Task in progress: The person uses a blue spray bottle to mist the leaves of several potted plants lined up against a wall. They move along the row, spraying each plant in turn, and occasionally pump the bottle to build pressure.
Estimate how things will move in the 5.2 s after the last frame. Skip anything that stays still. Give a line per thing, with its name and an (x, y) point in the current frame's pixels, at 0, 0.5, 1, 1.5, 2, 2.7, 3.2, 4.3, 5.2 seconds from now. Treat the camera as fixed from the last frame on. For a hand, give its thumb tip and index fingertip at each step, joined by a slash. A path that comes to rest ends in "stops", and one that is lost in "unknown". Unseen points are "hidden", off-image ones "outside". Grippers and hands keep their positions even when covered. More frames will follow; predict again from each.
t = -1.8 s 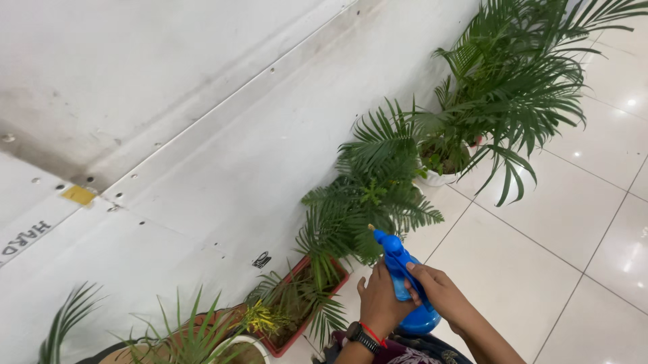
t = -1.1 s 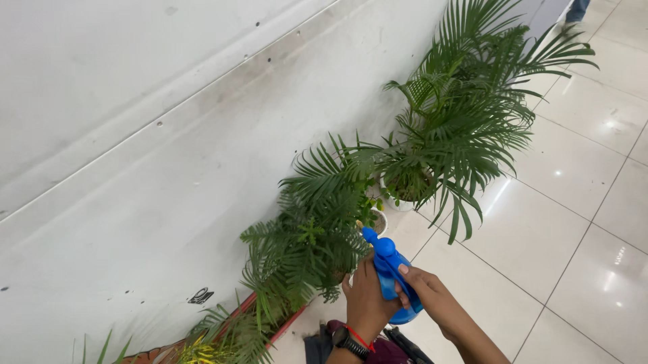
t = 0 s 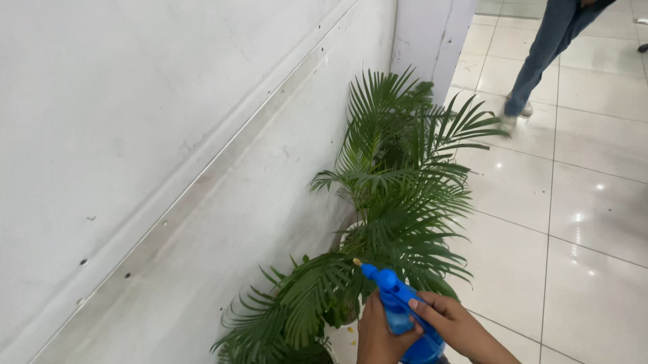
blue pump spray bottle: (404, 314) (445, 254) (462, 232) (463, 242) (460, 237) (471, 240) (448, 264) (442, 307) (482, 270)
left hand: (420, 329)/(386, 285) (455, 274)/(424, 239) (473, 252)/(434, 222) (475, 260)/(431, 230) (471, 257)/(430, 229) (480, 261)/(439, 229) (464, 280)/(422, 254) (454, 310)/(407, 299) (497, 284)/(452, 256)
right hand: (411, 303)/(409, 319) (442, 237)/(435, 225) (475, 223)/(464, 207) (474, 227)/(465, 212) (478, 227)/(473, 209) (504, 206)/(505, 190) (486, 238)/(482, 219) (446, 291)/(453, 313) (487, 252)/(486, 273)

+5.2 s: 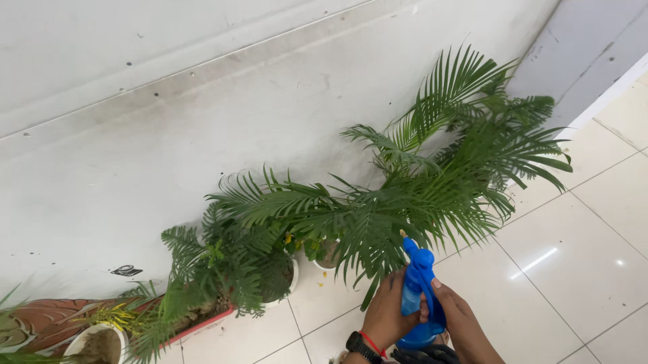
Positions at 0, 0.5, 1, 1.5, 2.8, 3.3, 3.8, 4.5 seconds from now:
blue pump spray bottle: (420, 294) (488, 246) (526, 227) (532, 200) (570, 136) (613, 130) (619, 131) outside
left hand: (424, 316)/(404, 265) (497, 261)/(468, 216) (532, 244)/(504, 200) (538, 216)/(515, 175) (555, 191)/(556, 187) (579, 161)/(574, 158) (626, 146)/(597, 116) (643, 153)/(627, 118)
right hand: (436, 283)/(423, 301) (507, 230)/(490, 248) (541, 214)/(525, 232) (550, 192)/(534, 208) (585, 121)/(570, 138) (625, 110)/(610, 128) (634, 127)/(611, 145) outside

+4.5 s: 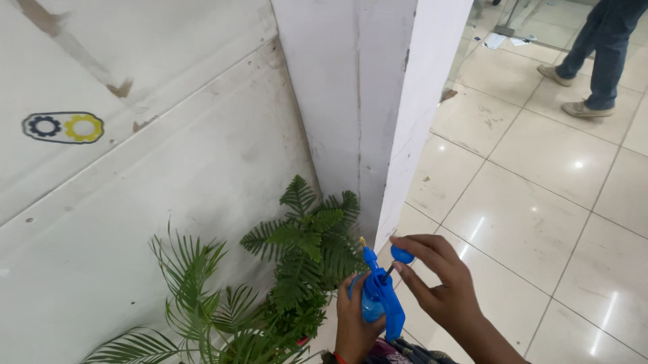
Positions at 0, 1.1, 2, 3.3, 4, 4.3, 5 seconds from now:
blue pump spray bottle: (376, 296) (343, 273) (340, 277) (335, 284) (354, 295) (348, 294) (356, 297)
left hand: (388, 314)/(365, 271) (366, 288)/(339, 251) (363, 293)/(336, 254) (356, 302)/(328, 261) (362, 305)/(333, 273) (356, 308)/(326, 275) (365, 310)/(335, 277)
right hand: (400, 267)/(398, 243) (356, 275)/(349, 253) (361, 267)/(358, 243) (352, 281)/(356, 253) (356, 277)/(354, 295) (359, 262)/(350, 296) (359, 272)/(358, 297)

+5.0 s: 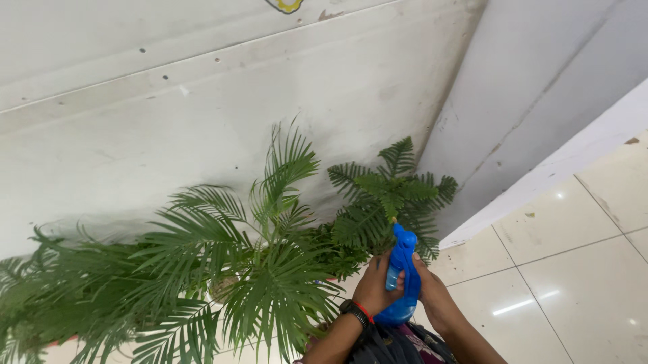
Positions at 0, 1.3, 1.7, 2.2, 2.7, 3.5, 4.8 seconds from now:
blue pump spray bottle: (401, 275) (248, 318) (197, 343) (149, 344) (117, 320) (68, 298) (2, 325)
left hand: (402, 291)/(391, 248) (253, 338)/(228, 304) (208, 360)/(179, 325) outside/(119, 333) (119, 338)/(85, 317) (74, 311)/(31, 303) outside
right hand: (418, 257)/(402, 276) (259, 313)/(258, 332) (206, 330)/(202, 352) (163, 335)/(163, 351) (126, 300)/(128, 313) (72, 269)/(73, 290) (21, 292)/(23, 311)

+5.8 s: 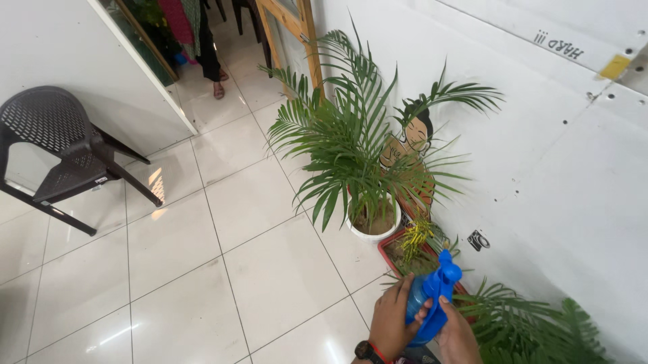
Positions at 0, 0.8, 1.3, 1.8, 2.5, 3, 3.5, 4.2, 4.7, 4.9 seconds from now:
blue pump spray bottle: (429, 302) (373, 226) (352, 207) (334, 201) (329, 191) (310, 156) (309, 163) (289, 149) (286, 147) (274, 129)
left hand: (420, 323)/(408, 278) (366, 238)/(357, 203) (342, 218)/(339, 182) (321, 208)/(321, 176) (317, 195)/(314, 163) (303, 164)/(290, 134) (300, 174)/(291, 144) (268, 152)/(271, 122) (269, 144)/(273, 122) (267, 144)/(271, 114)
right hand: (446, 302)/(430, 307) (392, 219)/(378, 228) (373, 204)/(357, 210) (358, 200)/(341, 209) (350, 196)/(339, 203) (331, 156)/(322, 159) (330, 160)/(315, 167) (310, 158)/(300, 163) (293, 157)/(287, 161) (315, 145)/(321, 139)

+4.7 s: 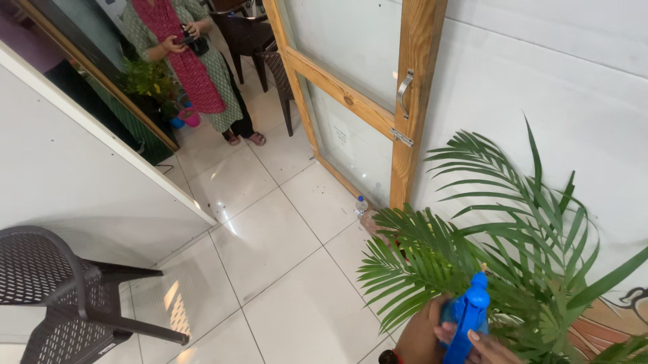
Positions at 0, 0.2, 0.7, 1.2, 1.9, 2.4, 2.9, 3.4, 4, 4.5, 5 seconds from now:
blue pump spray bottle: (465, 323) (470, 320) (486, 335) (493, 334) (507, 336) (521, 346) (538, 349) (512, 341) (495, 345) (496, 363) outside
left hand: (454, 335)/(447, 295) (463, 345)/(456, 293) (487, 355)/(483, 307) (493, 358)/(493, 306) outside/(505, 309) outside/(516, 313) outside/(534, 320) outside/(510, 312) (494, 361)/(486, 314) outside/(485, 329) outside/(477, 336)
right hand: (467, 328)/(448, 326) (532, 329)/(530, 312) (598, 320)/(598, 278) (603, 316)/(613, 292) (569, 338)/(575, 312) (584, 342)/(593, 317) outside (553, 356)/(557, 341) (519, 348)/(494, 357) (524, 359)/outside outside

